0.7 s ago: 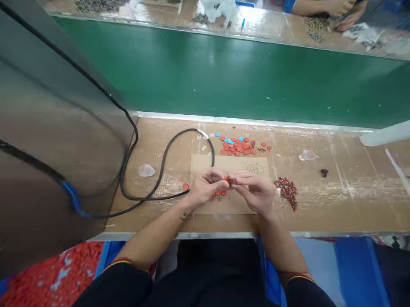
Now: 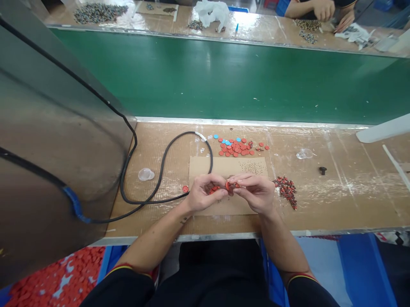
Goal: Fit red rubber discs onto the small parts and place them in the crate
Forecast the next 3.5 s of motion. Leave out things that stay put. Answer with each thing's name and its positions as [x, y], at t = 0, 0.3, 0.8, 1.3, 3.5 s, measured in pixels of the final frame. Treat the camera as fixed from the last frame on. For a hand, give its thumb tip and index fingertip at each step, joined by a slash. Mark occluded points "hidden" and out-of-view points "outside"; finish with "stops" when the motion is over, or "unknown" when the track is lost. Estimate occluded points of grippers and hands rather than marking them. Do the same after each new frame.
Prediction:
red rubber disc: [227, 185] [227, 186] [227, 187] [230, 183] [330, 237]
small red and metal pronged part: [235, 185] [235, 186] [235, 187] [239, 183] [331, 239]
right hand: [233, 190]/[239, 185] [234, 191]/[239, 186] [233, 192]/[237, 187] [236, 190]/[242, 183] [332, 234]/[332, 236]

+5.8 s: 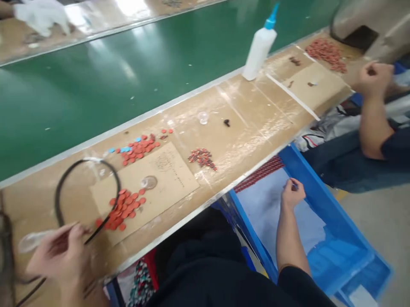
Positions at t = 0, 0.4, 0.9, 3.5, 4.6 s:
red rubber disc: hidden hidden [120, 197] [81, 196] [48, 194]
small red and metal pronged part: hidden hidden [214, 162] [225, 152] [146, 162]
right hand: [290, 176]/[288, 177] [213, 171]/[214, 166] [223, 159]/[222, 157] [230, 150]/[232, 149] [164, 157]/[167, 156]

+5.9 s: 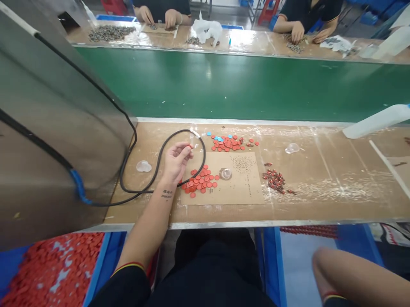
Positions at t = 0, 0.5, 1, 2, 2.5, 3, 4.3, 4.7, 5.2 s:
red rubber disc: [190, 148] [193, 148] [194, 149] hidden hidden hidden [197, 146] stops
small red and metal pronged part: [268, 165] [268, 165] [268, 164] [245, 158] [235, 162] [228, 165] [208, 162] stops

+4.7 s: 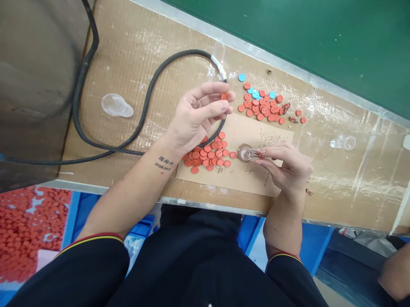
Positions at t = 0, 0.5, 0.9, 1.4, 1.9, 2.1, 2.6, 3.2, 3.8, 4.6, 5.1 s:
red rubber disc: [224, 97] [223, 98] [232, 104] [270, 159] [272, 165] [271, 165] [270, 166] [276, 168] [275, 164] [271, 166] [271, 167]
small red and metal pronged part: [258, 155] [259, 155] [278, 156] [298, 172] [289, 170] [289, 171] [282, 172] [278, 169] [293, 172] [284, 171] [278, 170]
left hand: [228, 104]/[221, 91] [228, 103]/[219, 93] [242, 114]/[232, 100] [275, 175]/[272, 149] [276, 182]/[271, 161] [276, 185]/[266, 162] [271, 187]/[270, 163] [273, 187]/[278, 171] [273, 178]/[276, 161] [270, 182]/[273, 164] [267, 183]/[275, 167]
right hand: [251, 159]/[255, 157] [250, 160]/[254, 155] [270, 161]/[281, 159] [290, 180]/[302, 173] [279, 179]/[295, 174] [279, 180]/[291, 174] [270, 176]/[283, 176] [264, 173]/[276, 174] [290, 181]/[307, 174] [277, 178]/[287, 172] [273, 176]/[273, 169]

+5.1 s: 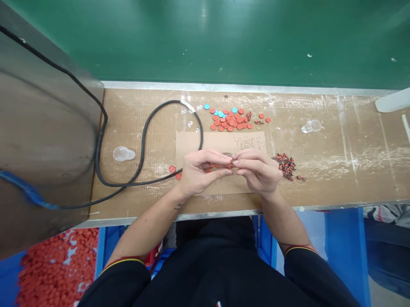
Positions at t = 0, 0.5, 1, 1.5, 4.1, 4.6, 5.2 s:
right hand: [235, 171]/[230, 166] [235, 165]/[241, 164] [237, 166]/[237, 173] [237, 168]/[239, 174] [267, 211]/[263, 209] [263, 209]/[259, 206] [318, 199]/[316, 191]

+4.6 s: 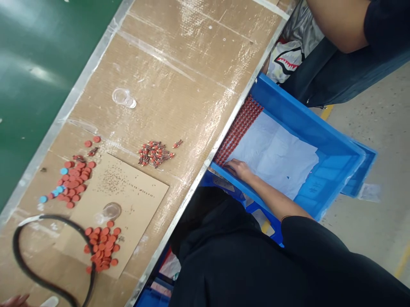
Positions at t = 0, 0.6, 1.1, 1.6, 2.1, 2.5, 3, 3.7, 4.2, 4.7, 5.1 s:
red rubber disc: hidden hidden hidden hidden hidden [14, 286] [19, 274] [3, 287] outside [19, 289] [33, 285]
small red and metal pronged part: [177, 143] [177, 143] [175, 137] [65, 218] [73, 230] [70, 235] [76, 229] [89, 225] [87, 227] [49, 240] [51, 253]
right hand: [225, 167]/[222, 167] [200, 148]/[192, 144] [167, 142]/[168, 135] [69, 216]/[52, 221] [78, 228]/[67, 237] [73, 238]/[71, 237] [76, 236]/[81, 228] [92, 228]/[89, 229] [93, 229]/[86, 231] [53, 246]/[47, 241] [53, 259]/[48, 256]

